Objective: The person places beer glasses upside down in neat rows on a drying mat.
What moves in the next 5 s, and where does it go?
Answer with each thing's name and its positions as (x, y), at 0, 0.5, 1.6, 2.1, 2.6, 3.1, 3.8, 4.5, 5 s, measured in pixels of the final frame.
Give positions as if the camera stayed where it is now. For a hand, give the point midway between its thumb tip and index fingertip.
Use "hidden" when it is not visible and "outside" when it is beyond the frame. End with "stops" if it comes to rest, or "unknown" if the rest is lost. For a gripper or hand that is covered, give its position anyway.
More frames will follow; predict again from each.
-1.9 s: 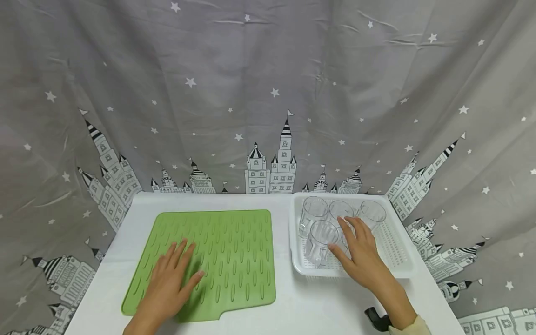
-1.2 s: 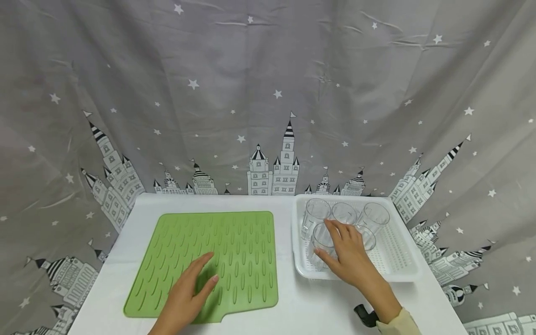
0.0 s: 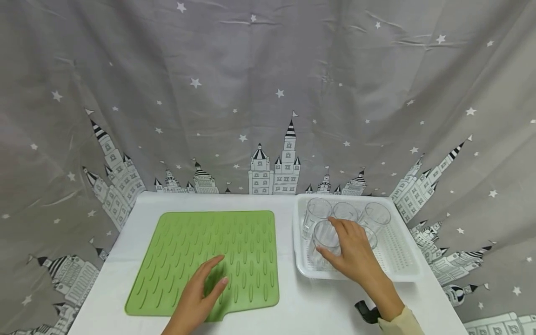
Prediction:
clear glass beer mug: (323, 244) (319, 238) (264, 255) (251, 267) (251, 269) (252, 264) (254, 263) (253, 266) (230, 276)
left hand: (217, 265) (222, 266) (241, 266) (242, 270) (243, 273) (236, 273) (231, 271) (228, 267) (224, 265)
right hand: (314, 232) (307, 223) (250, 240) (236, 253) (235, 255) (247, 249) (262, 248) (264, 254) (265, 257)

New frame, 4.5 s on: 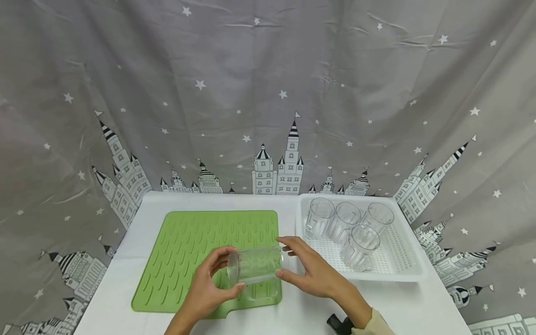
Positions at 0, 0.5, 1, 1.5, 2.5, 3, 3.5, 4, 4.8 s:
clear glass beer mug: (255, 264) (233, 274) (232, 274) (229, 275) (211, 261) (190, 233) (180, 217) (181, 214) (180, 212)
left hand: (231, 265) (227, 262) (226, 261) (224, 262) (203, 248) (178, 222) (168, 207) (170, 202) (167, 199)
right hand: (267, 253) (268, 255) (290, 242) (341, 228) (345, 230) unknown

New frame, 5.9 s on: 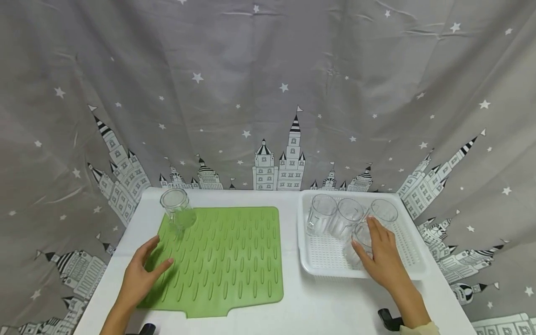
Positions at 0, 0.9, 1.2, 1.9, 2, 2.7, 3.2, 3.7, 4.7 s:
clear glass beer mug: (361, 244) (366, 242) (371, 237) (361, 234) (354, 235) (303, 242) (276, 254) (272, 259) (270, 256)
left hand: (156, 245) (159, 260) (159, 261) (165, 260) (171, 258) (245, 260) (263, 260) (263, 265) (249, 264)
right hand: (350, 229) (358, 229) (363, 222) (350, 220) (345, 220) (287, 229) (259, 240) (254, 245) (274, 237)

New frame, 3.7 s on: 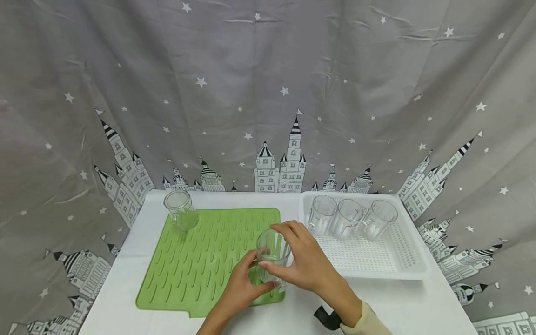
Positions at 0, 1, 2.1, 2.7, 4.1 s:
clear glass beer mug: (273, 258) (272, 255) (246, 270) (244, 270) (227, 229)
left hand: (265, 265) (251, 263) (240, 259) (238, 259) (217, 216)
right hand: (256, 244) (275, 236) (292, 227) (332, 210) (337, 211)

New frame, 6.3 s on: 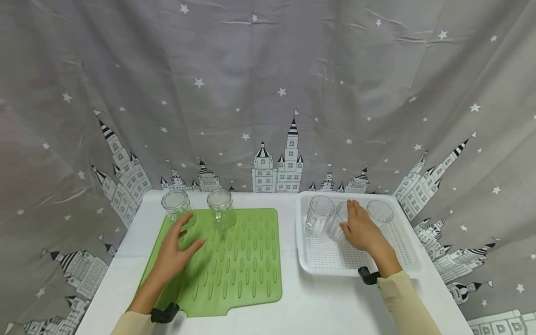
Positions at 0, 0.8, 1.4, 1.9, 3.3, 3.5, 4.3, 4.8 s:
clear glass beer mug: (343, 221) (343, 221) (342, 221) (342, 220) (344, 221) (332, 223) (279, 230) (259, 236)
left hand: (188, 226) (166, 278) stops

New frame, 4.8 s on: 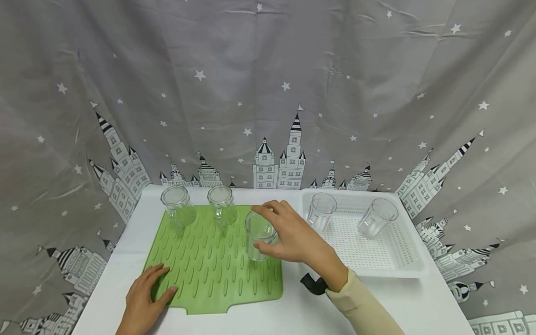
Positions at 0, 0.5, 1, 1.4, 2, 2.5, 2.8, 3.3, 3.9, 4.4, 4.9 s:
clear glass beer mug: (261, 235) (262, 240) (260, 246) (260, 251) (260, 250) (266, 253) (256, 253) (252, 257) (252, 258) (251, 260) (251, 264)
left hand: (164, 275) (216, 259) (251, 253) (255, 257) (241, 257) (238, 250) (241, 246) (243, 247) (243, 248) stops
right hand: (244, 225) (244, 230) (243, 237) (244, 241) (263, 239) (273, 252) (273, 253) unknown

